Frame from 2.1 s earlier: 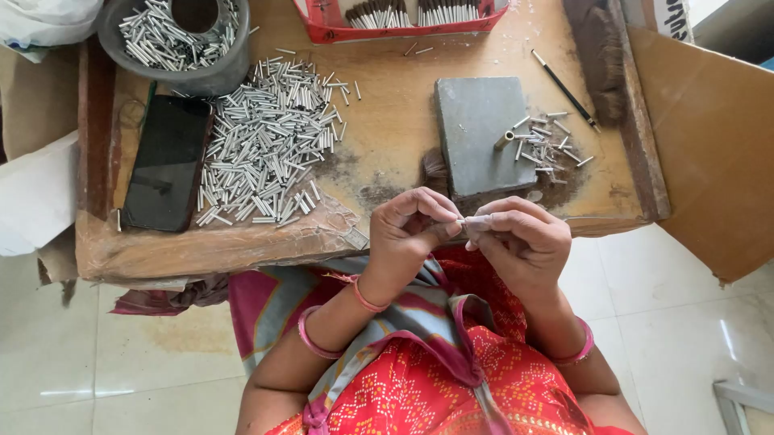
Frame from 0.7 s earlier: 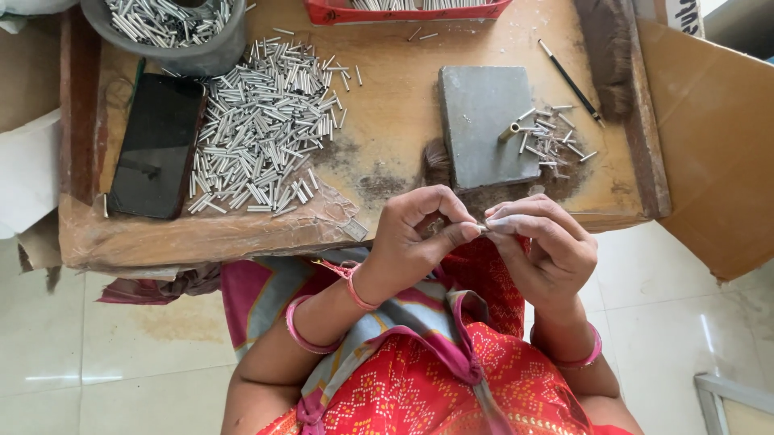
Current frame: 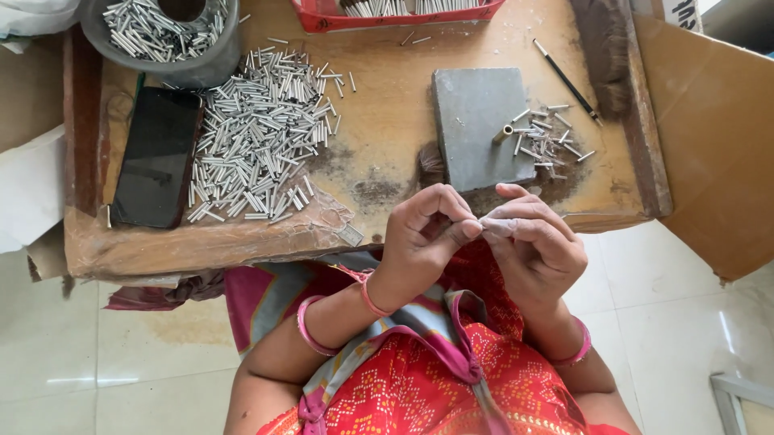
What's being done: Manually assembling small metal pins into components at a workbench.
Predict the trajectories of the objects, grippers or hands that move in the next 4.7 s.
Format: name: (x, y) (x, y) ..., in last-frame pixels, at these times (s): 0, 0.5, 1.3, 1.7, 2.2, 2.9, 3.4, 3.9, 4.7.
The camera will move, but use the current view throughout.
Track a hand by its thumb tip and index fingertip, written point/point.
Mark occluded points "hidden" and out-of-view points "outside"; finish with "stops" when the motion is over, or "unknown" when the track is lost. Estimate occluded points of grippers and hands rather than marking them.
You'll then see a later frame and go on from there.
tuft of brown bristles: hidden hidden hidden hidden (455, 179) (458, 216) (390, 177) (438, 211) (454, 208)
left hand: (478, 227)/(463, 226) (425, 157)/(420, 154) (405, 124)/(411, 124) (415, 175)/(416, 162) (434, 194)/(446, 154) (444, 213)/(453, 206) (375, 175)/(375, 173) (436, 213)/(431, 215) (345, 164)/(349, 150)
right hand: (485, 227)/(494, 226) (515, 169)/(520, 168) (422, 170)/(416, 155) (428, 168)/(428, 158) (468, 175)/(466, 169) (464, 210)/(472, 205) (437, 172)/(437, 167) (436, 223)/(439, 212) (459, 208)/(465, 199)

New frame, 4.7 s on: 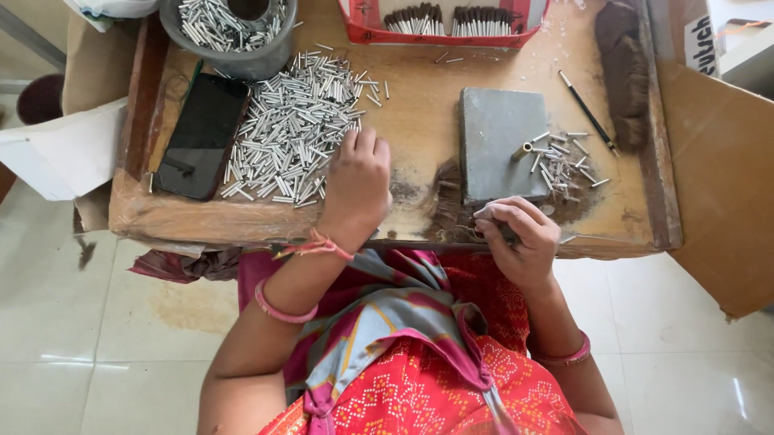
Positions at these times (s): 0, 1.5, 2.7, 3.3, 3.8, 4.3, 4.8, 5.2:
small silver metal tube: hidden (478, 229) (478, 240) (487, 248) (488, 251) (484, 258) (483, 268) (482, 275)
tuft of brown bristles: (475, 217) (489, 230) (482, 241) (492, 249) (493, 253) hidden hidden hidden
left hand: (375, 169)/(380, 156) (466, 234)/(461, 225) (473, 241)/(467, 236) (482, 248)/(468, 245) (482, 254)/(470, 250) (482, 261)/(467, 257) (480, 271)/(466, 266) (476, 271)/(465, 270)
right hand: (479, 219)/(486, 210) (500, 235)/(501, 229) (492, 242)/(492, 231) (489, 246)/(496, 237) (491, 250)/(500, 247) (487, 260)/(499, 258) (487, 270)/(497, 268) (485, 273)/(495, 271)

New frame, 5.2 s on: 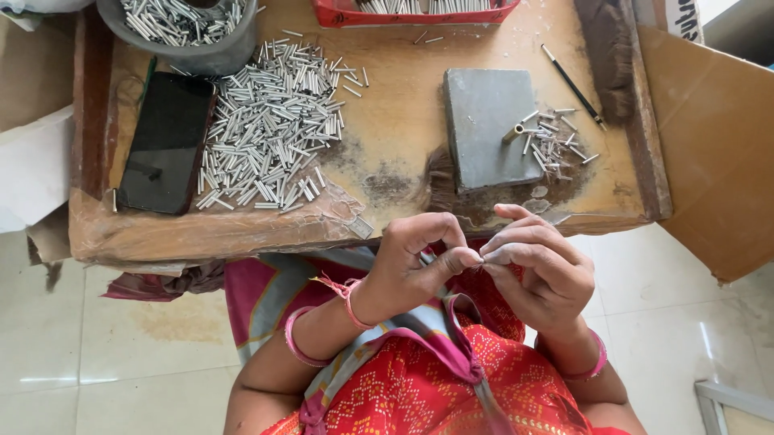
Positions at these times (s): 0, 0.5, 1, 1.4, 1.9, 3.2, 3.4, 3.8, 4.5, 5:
small silver metal tube: (481, 260) (475, 262) (481, 267) (483, 266) (483, 272) hidden hidden (472, 246) hidden hidden
tuft of brown bristles: hidden hidden (486, 268) hidden hidden hidden hidden hidden hidden (460, 227)
left hand: (475, 256)/(463, 256) (473, 266)/(457, 262) (475, 266)/(463, 266) (483, 269)/(464, 263) (482, 277)/(466, 278) (486, 316)/(461, 300) (485, 292)/(458, 280) (476, 256)/(461, 258) (421, 192)/(412, 190) (442, 226)/(448, 169)
right hand: (484, 258)/(495, 255) (479, 260)/(488, 258) (484, 265)/(495, 261) (488, 264)/(500, 262) (487, 274)/(493, 272) (493, 310)/(495, 302) (489, 287)/(491, 279) (478, 260)/(480, 249) (481, 233)/(480, 230) (473, 231)/(473, 225)

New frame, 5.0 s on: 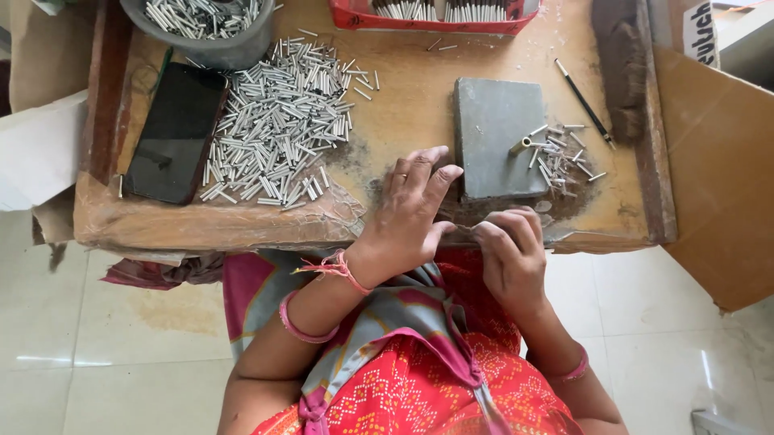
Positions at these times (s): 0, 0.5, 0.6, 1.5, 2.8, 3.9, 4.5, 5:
tuft of brown bristles: hidden hidden hidden hidden hidden (477, 205) (488, 223) (507, 205)
left hand: (448, 226)/(458, 169) (420, 195)/(422, 181) (424, 199)/(419, 182) (445, 156)/(446, 146) (451, 140)/(464, 118) (464, 227)/(479, 191) (487, 231)/(484, 229) (416, 186)/(420, 165)
right hand: (479, 232)/(479, 226) (452, 222)/(458, 203) (445, 217)/(446, 199) (454, 208)/(452, 189) (458, 184)/(455, 165) (492, 208)/(486, 203) (487, 239)/(503, 217) (518, 204)/(519, 201)

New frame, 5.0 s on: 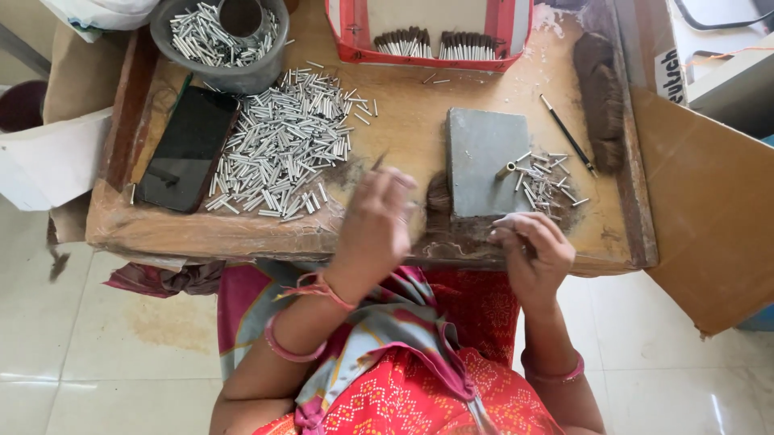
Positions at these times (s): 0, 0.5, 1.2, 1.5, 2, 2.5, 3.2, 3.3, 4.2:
tuft of brown bristles: (491, 227) (506, 222) (503, 230) (503, 231) (498, 233) (501, 235) (498, 236) (498, 237) (494, 241)
left hand: (407, 207)/(411, 187) (336, 171)/(341, 160) (342, 172)/(343, 157) (336, 174)/(339, 159) (344, 176)/(351, 167) (347, 172)/(346, 163) (362, 163)/(356, 156) (364, 162)/(357, 156) (372, 172)/(368, 164)
right hand: (501, 227)/(502, 224) (516, 224)/(518, 220) (511, 228)/(512, 224) (509, 231)/(511, 226) (505, 232)/(507, 227) stops

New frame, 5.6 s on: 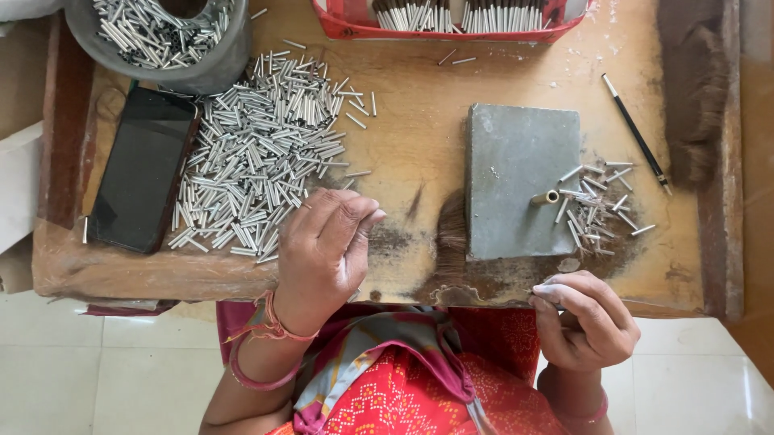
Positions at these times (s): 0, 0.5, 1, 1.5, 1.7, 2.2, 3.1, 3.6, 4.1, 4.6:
small silver metal tube: hidden hidden hidden hidden hidden hidden (492, 329) (483, 336) (483, 348) (477, 352)
tuft of brown bristles: (531, 292) (531, 291) (534, 290) (505, 317) (513, 308) (510, 316) (505, 330) (495, 340) (492, 352) (483, 355)
left hand: (376, 215)/(370, 204) (377, 214)/(372, 203) (364, 220)/(376, 200) (496, 310)/(506, 313) (504, 316)/(516, 312) (485, 340)/(501, 332) (488, 335)/(474, 330) (478, 342)/(466, 332) (473, 343)/(463, 338) (474, 352)/(457, 341)
right hand: (537, 286)/(550, 283) (539, 284)/(549, 284) (545, 287)/(554, 286) (527, 304)/(522, 298) (535, 300)/(520, 294) (517, 328)/(507, 307) (515, 328)/(517, 329) (495, 342)/(500, 328) (496, 352)/(508, 352) (485, 356)/(494, 365)

